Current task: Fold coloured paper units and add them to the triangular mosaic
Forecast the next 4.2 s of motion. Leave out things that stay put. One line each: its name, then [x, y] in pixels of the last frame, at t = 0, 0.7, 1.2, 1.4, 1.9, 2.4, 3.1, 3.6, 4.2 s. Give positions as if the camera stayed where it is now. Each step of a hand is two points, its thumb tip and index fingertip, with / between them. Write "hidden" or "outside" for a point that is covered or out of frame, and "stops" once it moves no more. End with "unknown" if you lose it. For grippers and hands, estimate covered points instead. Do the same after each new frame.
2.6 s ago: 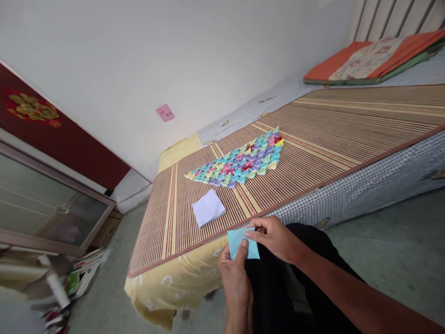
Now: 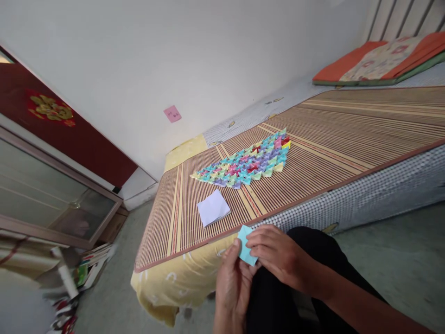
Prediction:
left hand: [240, 238]/[242, 241] [253, 242]/[257, 238] [250, 239]/[260, 238] [252, 239]/[262, 238] [255, 243]/[261, 249] [250, 242]/[248, 243] [251, 242]/[251, 255] [250, 243]/[246, 246] [252, 242]/[253, 252]
right hand: [258, 252]/[251, 260] [254, 239]/[264, 246] [254, 241]/[265, 248] [253, 241]/[263, 247] [254, 236]/[255, 243] [251, 237]/[258, 244] [253, 243]/[264, 256] [254, 251]/[263, 257] [270, 238]/[275, 247]

